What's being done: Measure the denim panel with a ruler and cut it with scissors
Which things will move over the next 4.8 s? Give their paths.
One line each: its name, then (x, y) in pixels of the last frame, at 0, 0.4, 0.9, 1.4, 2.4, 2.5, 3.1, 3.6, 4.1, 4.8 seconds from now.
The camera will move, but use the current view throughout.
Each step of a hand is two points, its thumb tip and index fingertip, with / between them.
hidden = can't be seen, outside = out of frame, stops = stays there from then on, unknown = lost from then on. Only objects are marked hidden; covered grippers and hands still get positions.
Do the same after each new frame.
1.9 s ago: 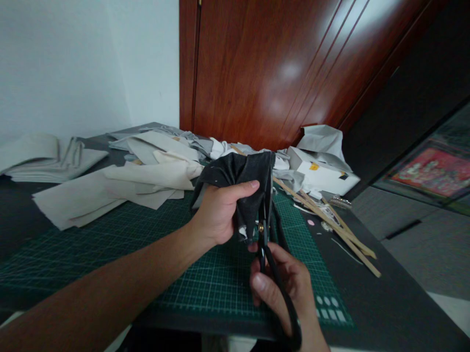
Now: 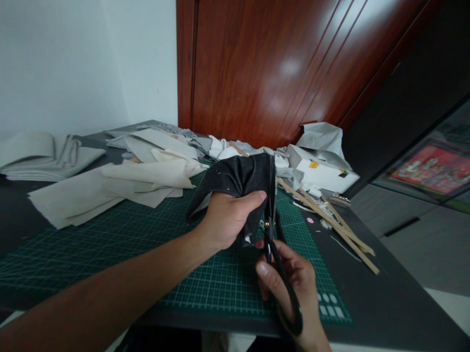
dark denim panel: (239, 179) (239, 179) (239, 179) (239, 179) (233, 178) (231, 176) (223, 173) (218, 170) stops
black tailor's scissors: (269, 235) (270, 235) (270, 235) (269, 234) (262, 229) (260, 225) (251, 203) (248, 204) (251, 205) (251, 208)
left hand: (276, 195)/(269, 206) (273, 195)/(267, 202) (273, 194)/(267, 200) (275, 195)/(267, 198) (267, 191)/(260, 195) (263, 187)/(255, 191) unknown
right hand: (248, 269)/(253, 248) (249, 266)/(253, 250) (253, 259)/(254, 250) (248, 263)/(254, 251) (244, 258)/(247, 246) (240, 257)/(245, 242) (241, 233)/(241, 218) (238, 234)/(238, 218) (240, 231)/(240, 218) (244, 231)/(241, 223)

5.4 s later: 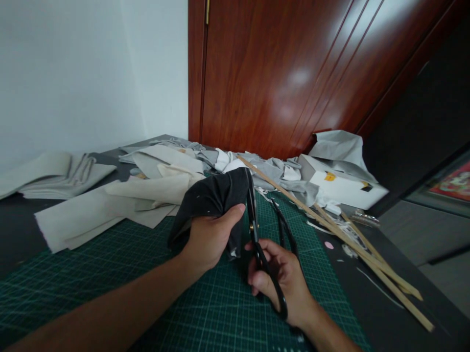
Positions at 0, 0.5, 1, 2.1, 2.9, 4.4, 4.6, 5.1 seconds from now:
left hand: (247, 204)/(243, 203) (244, 206)/(239, 213) unknown
right hand: (248, 280)/(246, 256) (240, 278)/(242, 251) (236, 269)/(239, 250) stops

